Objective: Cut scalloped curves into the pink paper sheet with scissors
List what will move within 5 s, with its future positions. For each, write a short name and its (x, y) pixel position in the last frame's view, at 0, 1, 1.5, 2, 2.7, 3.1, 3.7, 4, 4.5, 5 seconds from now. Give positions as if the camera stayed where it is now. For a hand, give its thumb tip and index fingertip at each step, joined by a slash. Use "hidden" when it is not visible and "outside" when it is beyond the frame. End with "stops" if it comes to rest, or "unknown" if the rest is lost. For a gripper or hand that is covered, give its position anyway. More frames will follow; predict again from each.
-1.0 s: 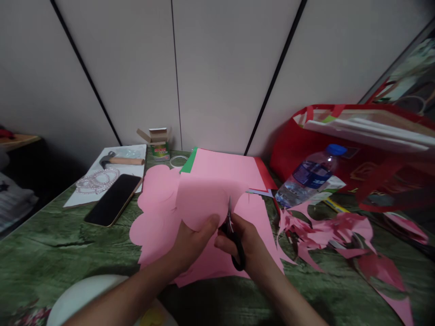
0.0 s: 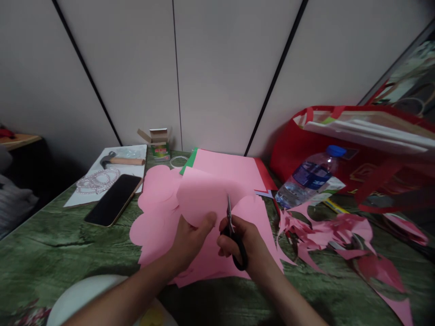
left hand: (213, 212)/(213, 218) (218, 215)/(220, 222) (218, 215)/(220, 223) (218, 216)/(219, 223) (216, 215)/(220, 229) (217, 215)/(219, 229) (217, 216)/(218, 226) (216, 216)/(218, 222) (217, 216)/(219, 227) (214, 213)/(212, 226)
right hand: (213, 237)/(221, 232) (207, 247)/(217, 231) (208, 245)/(219, 235) (208, 243)/(221, 237) (209, 244)/(218, 234) (212, 244)/(218, 232) stops

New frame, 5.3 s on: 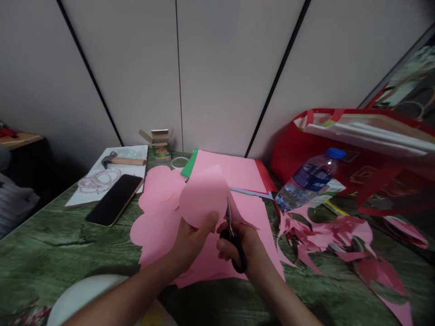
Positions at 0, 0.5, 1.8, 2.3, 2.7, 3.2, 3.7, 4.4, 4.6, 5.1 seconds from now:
round pink paper cutout: (204, 199) (203, 202) (207, 204) (207, 202) (207, 201) (207, 198) (206, 204) stops
left hand: (214, 212)/(211, 227) (215, 213)/(213, 218) (218, 215)/(219, 216) (217, 215)/(216, 226) (216, 214)/(215, 227) (213, 210)/(205, 229) (219, 215)/(219, 230) (222, 218)/(222, 235) (222, 218)/(220, 235) (220, 216)/(216, 232)

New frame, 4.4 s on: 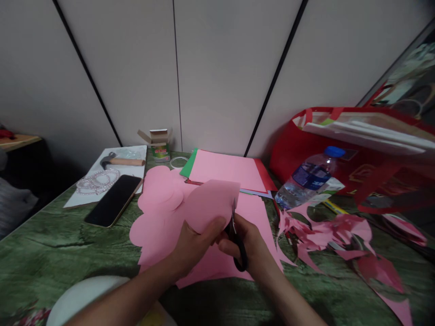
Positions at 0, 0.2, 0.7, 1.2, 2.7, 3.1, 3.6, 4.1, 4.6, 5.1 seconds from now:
left hand: (221, 218)/(221, 235) (222, 218)/(220, 235) (220, 216)/(215, 232) (216, 214)/(212, 231) (220, 218)/(220, 226) (219, 217)/(218, 223) (219, 217)/(215, 229) (218, 216)/(214, 229) (216, 214)/(211, 229) (212, 209)/(208, 228)
right hand: (217, 243)/(217, 229) (215, 244)/(219, 231) (214, 245)/(224, 235) (215, 241)/(225, 235) (212, 247)/(217, 226) (212, 244)/(218, 228) (212, 242)/(222, 233) (213, 242)/(224, 235) stops

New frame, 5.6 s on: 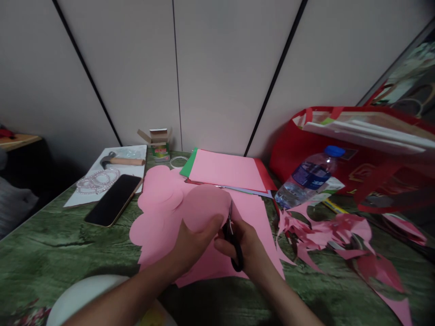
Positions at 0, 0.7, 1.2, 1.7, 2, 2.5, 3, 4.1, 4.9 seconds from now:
left hand: (218, 215)/(219, 225) (218, 215)/(213, 215) (217, 214)/(216, 218) (216, 213)/(213, 225) (214, 212)/(210, 230) (217, 214)/(213, 215) (219, 215)/(216, 214) (216, 213)/(212, 228) (216, 213)/(209, 227)
right hand: (212, 244)/(220, 234) (212, 243)/(222, 234) (211, 243)/(222, 232) (211, 243)/(223, 233) (213, 241)/(223, 234) (210, 243)/(219, 226) (210, 245)/(222, 210) (213, 239)/(223, 217) (217, 235)/(222, 224)

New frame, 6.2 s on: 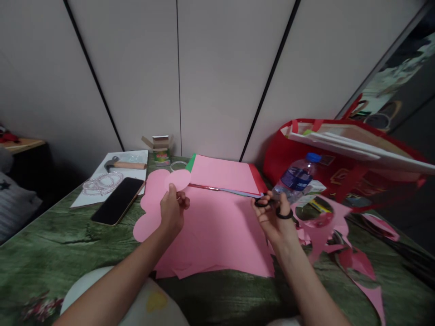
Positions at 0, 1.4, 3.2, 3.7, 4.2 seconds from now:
black-handled scissors: (272, 203) (301, 204) (219, 235) (232, 227) (235, 226)
large pink paper sheet: (214, 231) (209, 183) hidden (187, 202) hidden
left hand: (173, 183)/(179, 192) (194, 189)/(183, 201) unknown
right hand: (284, 191)/(275, 194) (288, 194)/(294, 187) (205, 242)/(206, 230) (219, 224)/(218, 217) (224, 220)/(226, 218)

